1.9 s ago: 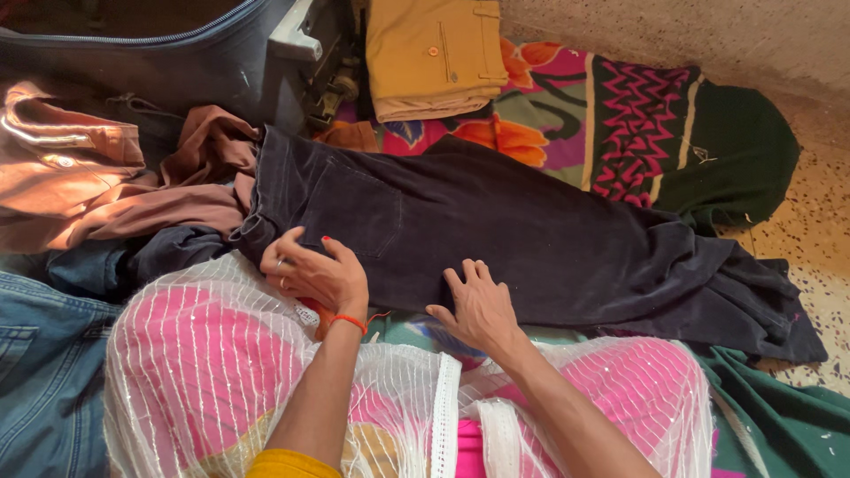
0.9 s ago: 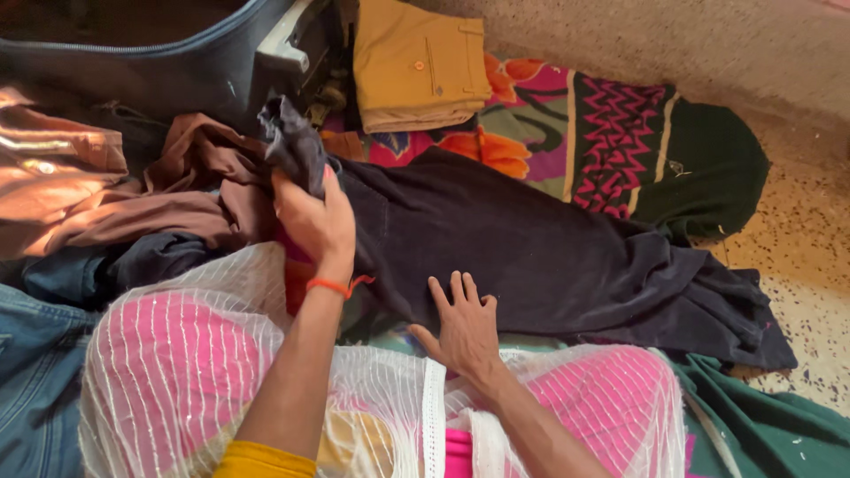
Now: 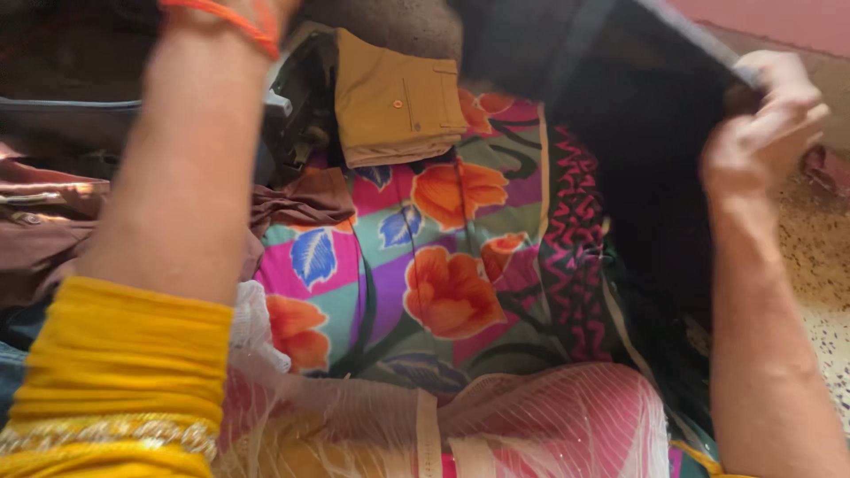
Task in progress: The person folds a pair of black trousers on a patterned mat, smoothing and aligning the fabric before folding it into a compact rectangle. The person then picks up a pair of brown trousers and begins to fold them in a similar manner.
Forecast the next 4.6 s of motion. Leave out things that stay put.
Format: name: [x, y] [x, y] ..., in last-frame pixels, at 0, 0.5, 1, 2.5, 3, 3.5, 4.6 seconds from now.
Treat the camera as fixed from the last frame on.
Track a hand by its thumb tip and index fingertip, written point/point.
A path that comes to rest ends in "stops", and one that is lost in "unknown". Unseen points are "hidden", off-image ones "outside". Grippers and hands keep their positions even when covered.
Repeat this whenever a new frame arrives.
black trousers: [637, 113] [394, 265] [382, 244] [379, 265] [378, 266] [382, 260] [320, 258]
left hand: [287, 50]/[270, 42] [75, 244]/[69, 231] [436, 301]/[435, 288] [460, 330]/[474, 310] [471, 313]/[467, 302] [484, 310]/[474, 303] [476, 339]/[481, 330]
right hand: [767, 98]/[735, 79] [446, 346]/[432, 310] [454, 340]/[440, 312] [579, 276]/[574, 280] [593, 303]/[599, 312] [570, 305]/[566, 308] [536, 288]/[540, 260]

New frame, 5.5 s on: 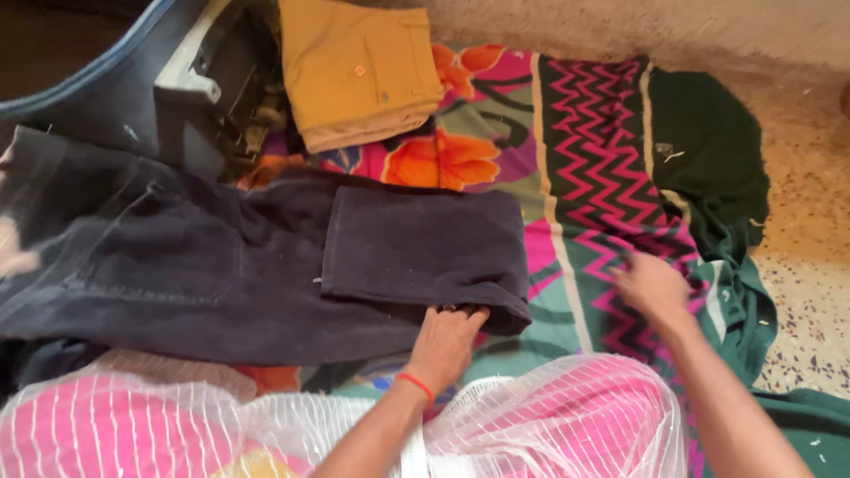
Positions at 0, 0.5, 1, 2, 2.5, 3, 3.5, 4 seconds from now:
black trousers: [292, 259] [284, 260] [320, 262] [349, 256] stops
floral patterned blanket: [542, 179] [528, 159] stops
left hand: [469, 332]/[487, 311] [480, 339]/[484, 315] [475, 341]/[488, 314] [496, 337]/[507, 304] [523, 311]/[527, 296] [524, 308]/[526, 298] [533, 316]/[529, 308] [479, 298]/[470, 252]
right hand: [600, 264]/[618, 253] [410, 284]/[392, 240] [587, 219]/[596, 205] [612, 274]/[639, 260] [599, 278]/[604, 265] [615, 268]/[632, 272] [643, 268]/[662, 253] [532, 247]/[546, 223]

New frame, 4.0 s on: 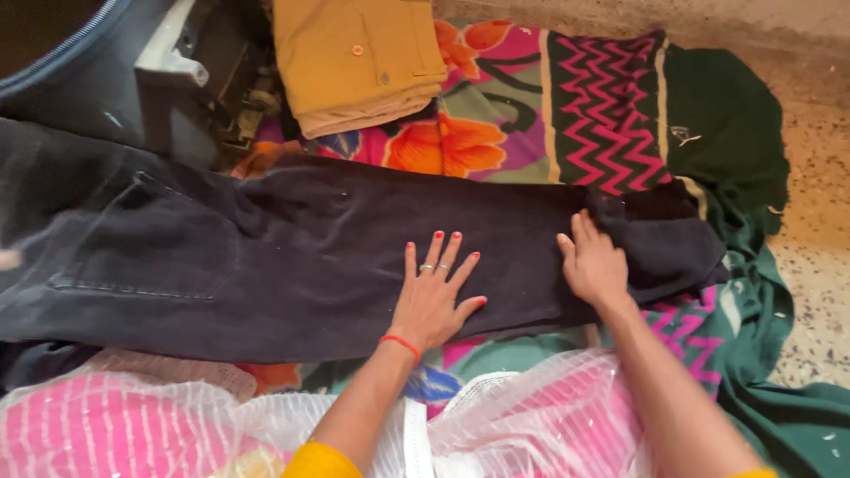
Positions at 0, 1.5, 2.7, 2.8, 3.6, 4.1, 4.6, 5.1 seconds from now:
left hand: [485, 297]/[475, 248] [418, 214]/[399, 177] [467, 252]/[444, 216] [488, 267]/[468, 225] [420, 247]/[401, 209] [478, 214]/[472, 189] [496, 212]/[472, 175] [484, 230]/[497, 215]
right hand: [542, 242]/[558, 215] [423, 256]/[434, 214] [496, 233]/[533, 205] [498, 232]/[533, 206] [514, 226]/[544, 199] [506, 324]/[512, 303] [498, 335]/[496, 312] [502, 325]/[499, 309]

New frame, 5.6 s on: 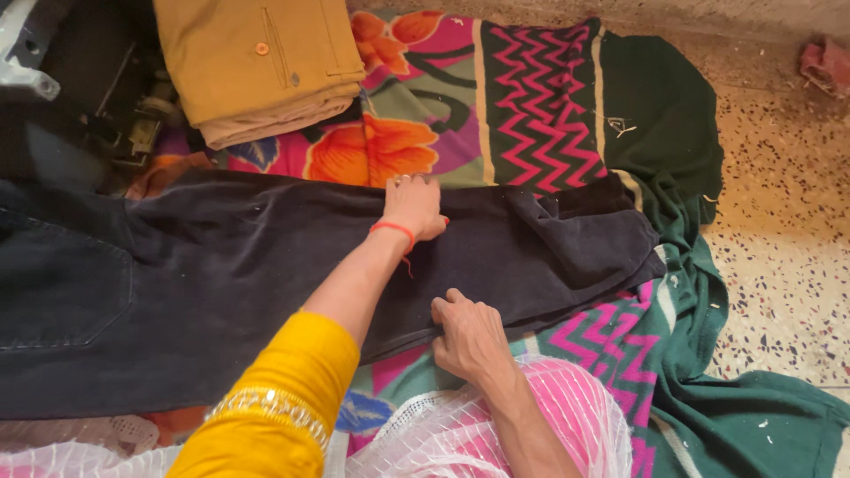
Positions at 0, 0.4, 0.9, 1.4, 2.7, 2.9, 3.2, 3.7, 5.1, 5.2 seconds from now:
black trousers: [286, 285] [281, 278] [197, 271] [194, 295] [206, 281] [206, 281] [204, 290] [211, 286] stops
floral patterned blanket: [481, 153] [481, 153] [481, 153] [481, 153] [509, 156] [515, 150] stops
left hand: [441, 221]/[429, 191] [447, 211]/[431, 195] [473, 86]/[451, 66] [287, 244]/[290, 244] [390, 307]/[370, 260] [396, 318]/[375, 262] [353, 346]/[355, 316] [336, 361]/[339, 356] [367, 319]/[382, 225] [369, 323]/[384, 221]
right hand: [447, 339]/[444, 323] [450, 331]/[451, 319] [510, 289]/[503, 267] [285, 417]/[263, 398] [548, 224]/[564, 214] [492, 224]/[518, 230] [506, 222]/[512, 222] [535, 251]/[537, 237] [450, 257]/[453, 242] [464, 240]/[470, 225]

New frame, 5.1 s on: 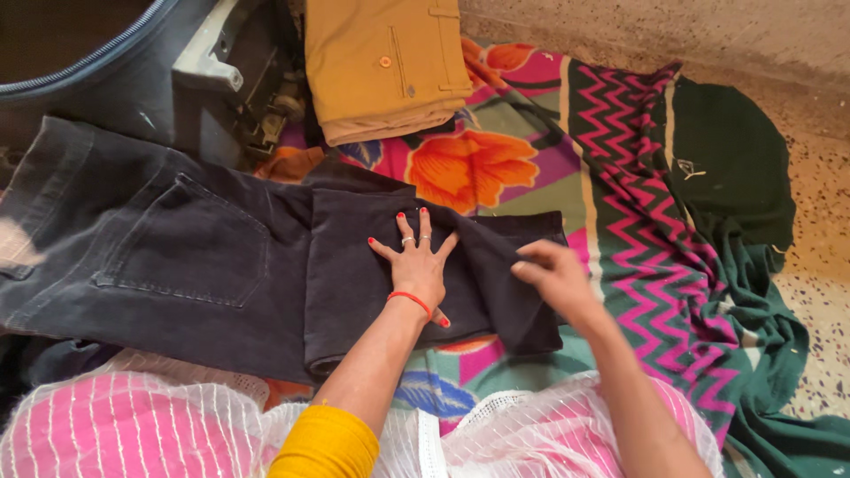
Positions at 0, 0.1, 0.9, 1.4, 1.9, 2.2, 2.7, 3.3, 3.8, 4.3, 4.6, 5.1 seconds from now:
left hand: [435, 316]/[455, 231] [436, 319]/[458, 228] [434, 327]/[461, 230] [434, 331]/[455, 246] [423, 281]/[410, 228] [409, 274]/[400, 225] [404, 268]/[399, 226] [386, 236]/[358, 193] [385, 239]/[359, 197] [459, 268]/[445, 232] [434, 255]/[420, 214] [407, 245]/[391, 205]
right hand: [518, 266]/[520, 253] [532, 252]/[537, 239] [567, 240]/[584, 235] [562, 284]/[589, 269] [558, 283]/[591, 274] [478, 256]/[489, 229] [488, 242]/[517, 208] [486, 240]/[517, 207] [416, 259]/[432, 212] [490, 240]/[516, 206] [492, 241]/[517, 207] [417, 255]/[431, 218]

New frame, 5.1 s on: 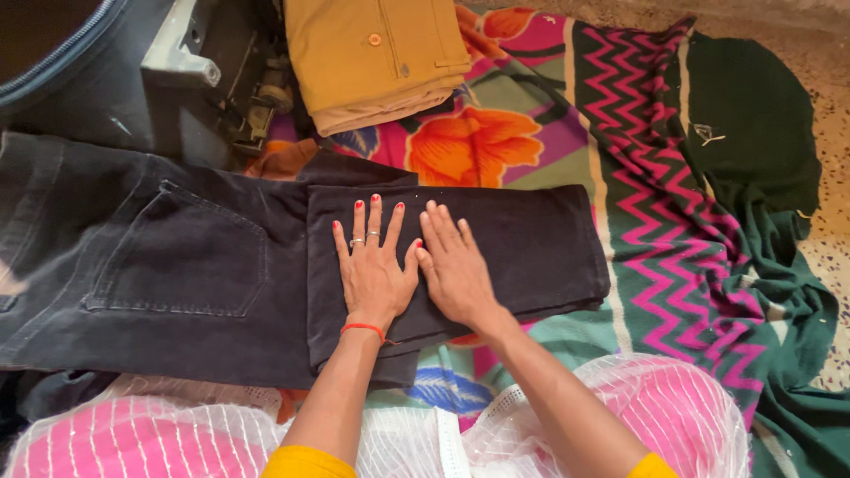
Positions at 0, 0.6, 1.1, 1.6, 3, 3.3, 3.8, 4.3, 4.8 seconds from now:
left hand: [417, 242]/[399, 202] [430, 248]/[416, 209] [449, 263]/[445, 225] unknown
right hand: [429, 251]/[441, 212] [468, 256]/[490, 217] [515, 240]/[548, 206] [557, 226]/[573, 204] [558, 248]/[599, 237] [561, 250]/[594, 251] [564, 245]/[595, 232] [533, 251]/[543, 241] [560, 233]/[586, 230]

